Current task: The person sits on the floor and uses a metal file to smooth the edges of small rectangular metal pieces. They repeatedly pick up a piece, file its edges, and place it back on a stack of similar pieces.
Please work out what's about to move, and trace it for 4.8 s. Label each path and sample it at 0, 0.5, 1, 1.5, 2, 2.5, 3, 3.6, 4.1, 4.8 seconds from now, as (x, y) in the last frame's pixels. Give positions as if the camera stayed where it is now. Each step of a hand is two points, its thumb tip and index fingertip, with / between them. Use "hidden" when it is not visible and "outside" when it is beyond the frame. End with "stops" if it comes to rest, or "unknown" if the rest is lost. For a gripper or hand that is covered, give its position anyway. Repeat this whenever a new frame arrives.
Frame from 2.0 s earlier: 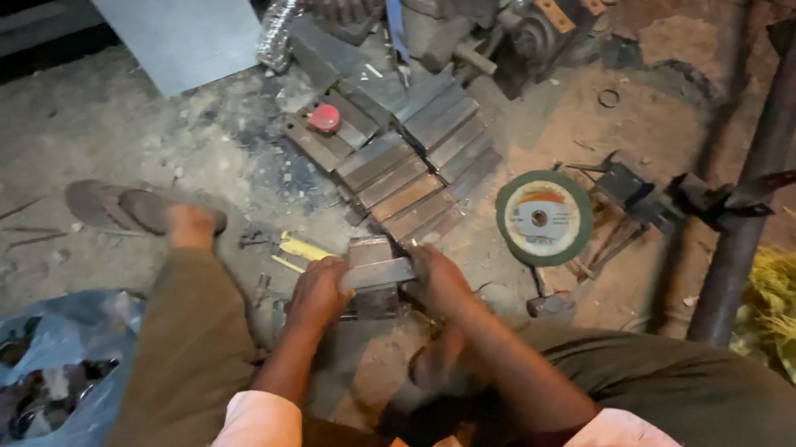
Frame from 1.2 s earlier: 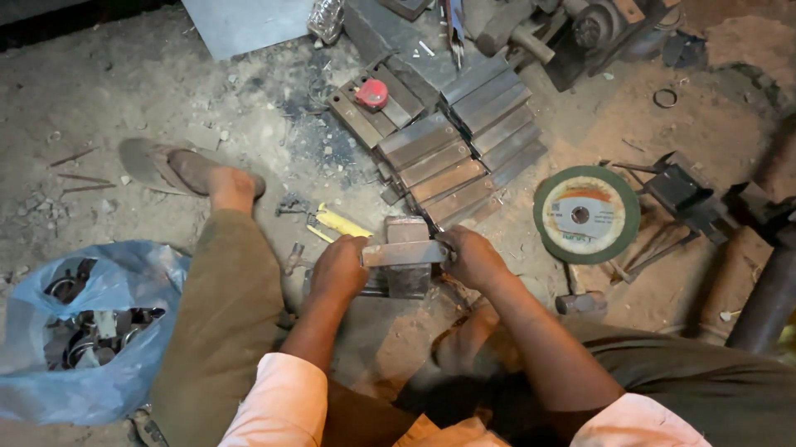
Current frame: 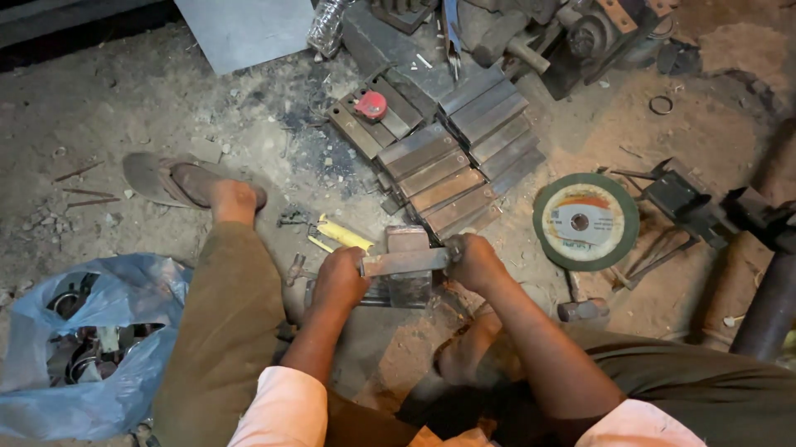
rectangular metal piece: hidden hidden hidden hidden (357, 264) (363, 265) (361, 265) (400, 270) hidden hidden
left hand: (367, 278)/(362, 252) (363, 270)/(365, 254) (363, 268)/(360, 256) (367, 268)/(362, 257) (354, 274)/(349, 238) (355, 283)/(346, 242) (357, 281)/(349, 244) (365, 279)/(351, 238) (370, 273)/(371, 249) (370, 266)/(373, 252)
right hand: (448, 267)/(441, 251) (447, 266)/(437, 245) (446, 267)/(440, 247) (448, 266)/(441, 244) (447, 267)/(453, 261) (452, 272)/(450, 264) (447, 270)/(446, 259) (447, 275)/(450, 255) (444, 267)/(441, 244) (446, 266)/(438, 248)

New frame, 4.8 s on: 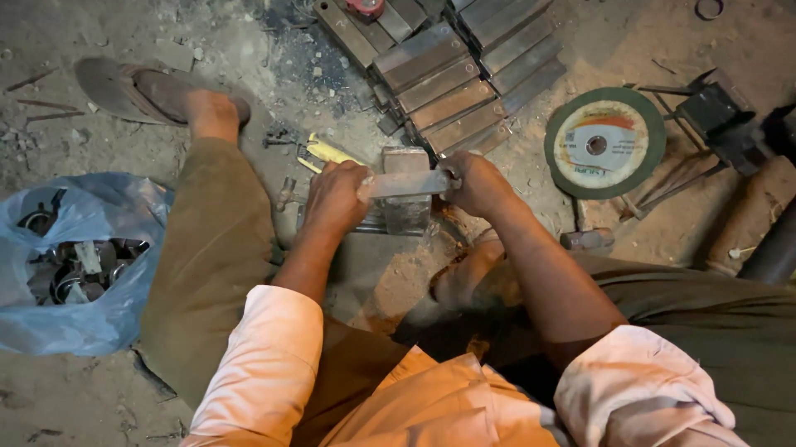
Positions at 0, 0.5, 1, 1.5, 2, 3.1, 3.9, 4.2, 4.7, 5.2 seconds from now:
flat metal template plate with hole: (405, 184) (418, 182) (428, 175) (427, 177) (428, 176) hidden (434, 176) (434, 177) hidden hidden
small metal scribing tool: (451, 181) (472, 159) (456, 172) (452, 170) (453, 171) hidden hidden (461, 172) hidden hidden
left hand: (366, 188)/(370, 173) (413, 200)/(412, 167) (427, 188)/(432, 151) (429, 190)/(432, 165) (431, 189)/(434, 161) (432, 188)/(434, 164) (431, 180)/(440, 160) (433, 190)/(440, 163) (437, 178)/(437, 162) (438, 175)/(441, 164)
right hand: (448, 190)/(441, 170) (482, 161)/(477, 148) (456, 180)/(455, 173) (451, 173)/(455, 169) (450, 174)/(450, 173) (442, 182)/(452, 169) (450, 177)/(446, 173) (454, 176)/(456, 173) (446, 179)/(456, 168) (448, 176)/(448, 168)

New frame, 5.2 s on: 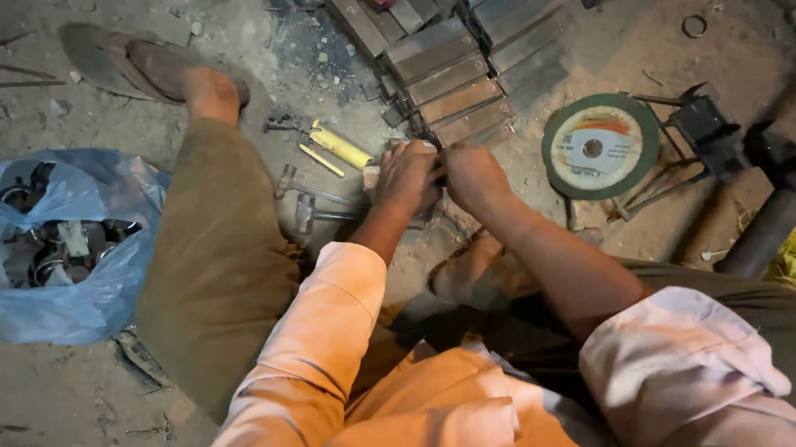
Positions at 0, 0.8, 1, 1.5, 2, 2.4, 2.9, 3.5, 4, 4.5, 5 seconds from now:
flat metal template plate with hole: hidden (436, 182) (427, 185) (402, 139) (340, 227) (339, 212) (345, 222) (356, 222) (361, 227) (366, 230) (361, 224)
rectangular metal piece: (371, 178) (373, 186) (431, 198) (414, 197) (391, 191) (390, 196) (412, 66) (400, 54) (404, 57) (418, 43) (418, 43)
small metal scribing tool: hidden (527, 132) (556, 133) (543, 138) hidden hidden hidden hidden hidden hidden hidden
left hand: (439, 176)/(443, 164) (433, 201)/(441, 164) (410, 203)/(416, 173) (396, 166)/(391, 131) (346, 253)/(334, 218) (345, 238)/(333, 202) (342, 249)/(332, 219) (348, 250)/(341, 218) (350, 254)/(343, 223) (355, 257)/(344, 227) (353, 251)/(343, 217)
right hand: (450, 178)/(450, 170) (517, 134)/(522, 136) (542, 134)/(546, 134) (537, 138)/(534, 127) (403, 183)/(404, 178) (412, 206)/(400, 182) (438, 70)/(436, 55) (426, 59)/(404, 48) (430, 62)/(412, 52) (489, 0)/outside outside

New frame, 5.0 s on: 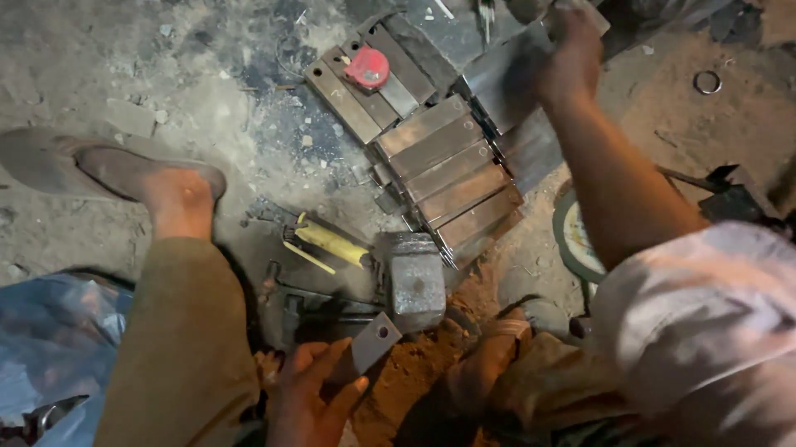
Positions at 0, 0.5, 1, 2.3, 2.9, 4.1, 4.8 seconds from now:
flat metal template plate with hole: (371, 344) (371, 339) (365, 329) (424, 283) (413, 266) (425, 275) (427, 273)
rectangular metal piece: hidden (513, 130) (411, 249) (421, 291) (358, 273) (425, 287) (427, 285)
left hand: (363, 382)/(348, 336) (361, 379)/(347, 340) (365, 361)/(348, 325) (385, 294)/(387, 278) (363, 295)/(353, 258) (391, 288)/(382, 273) (386, 290)/(383, 270)
right hand: (545, 33)/(548, 9) (521, 96)/(526, 97) (441, 261)/(436, 245) (461, 285)/(458, 259) (460, 283)/(463, 274) (469, 283)/(467, 253) (468, 282)/(464, 251)

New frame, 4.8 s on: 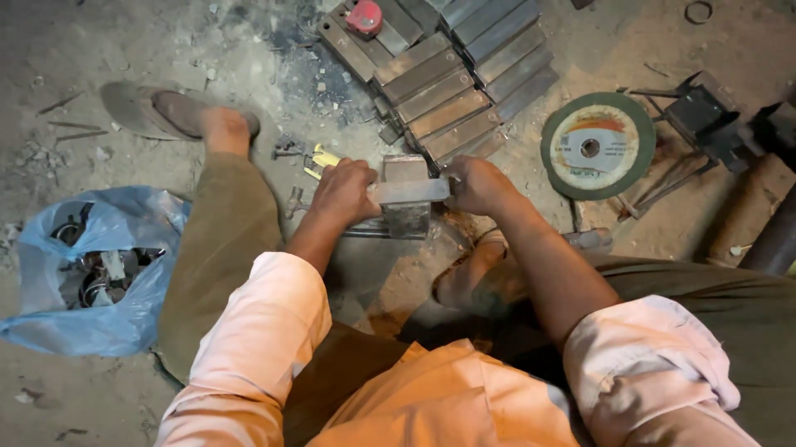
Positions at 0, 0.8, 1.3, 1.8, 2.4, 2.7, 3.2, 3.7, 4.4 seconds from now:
flat metal template plate with hole: (409, 191) (403, 187) (403, 189) (402, 191) (413, 191) (415, 190) (427, 187) (428, 182) (425, 180)
rectangular metal piece: (409, 201) (403, 198) (357, 200) (400, 202) hidden hidden hidden (365, 188) (367, 186)
small metal scribing tool: hidden (460, 185) (466, 183) (462, 184) (467, 176) (470, 171) (475, 164) (454, 180) (452, 177)
left hand: (373, 203)/(370, 187) (364, 211)/(360, 192) (364, 221)/(369, 205) (364, 212)/(340, 183) (379, 200)/(378, 186) (381, 201)/(381, 183) (427, 204)/(430, 171) (426, 194)/(431, 160) (427, 192)/(431, 154)
right hand: (447, 200)/(442, 174) (446, 210)/(448, 204) (448, 211)/(451, 202) (449, 211)/(459, 187) (447, 202)/(445, 175) (450, 202)/(448, 174) (478, 174)/(476, 146) (450, 185)/(448, 177) (446, 182)/(447, 177)

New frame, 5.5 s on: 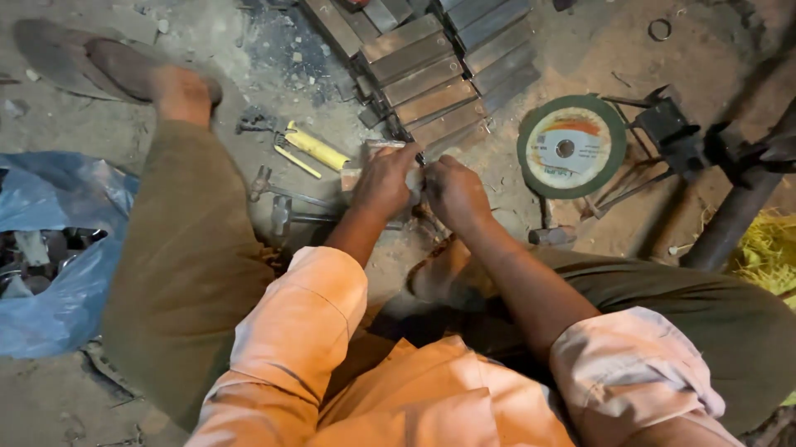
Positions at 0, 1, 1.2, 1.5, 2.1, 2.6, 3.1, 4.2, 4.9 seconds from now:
flat metal template plate with hole: (413, 180) (415, 184) (416, 180) (419, 178) (419, 179) hidden hidden (424, 181) (318, 201)
rectangular metal piece: (351, 180) (352, 182) (352, 179) (353, 177) (352, 178) (352, 180) (351, 176) (357, 182) (379, 191)
left hand: (400, 172)/(420, 145) (406, 165)/(408, 118) (406, 171)/(410, 116) (414, 183)/(411, 119) (422, 184)/(412, 119) (403, 162)/(413, 116) (404, 170)/(411, 116) (415, 191)/(429, 128) (341, 216)/(283, 151)
right hand: (431, 184)/(427, 178) (430, 179)/(436, 175) (427, 167)/(435, 147) (436, 174)/(440, 179) (439, 175)/(441, 172) (427, 180)/(434, 175) (430, 188)/(415, 179) (441, 198)/(440, 169) (408, 206)/(401, 177)

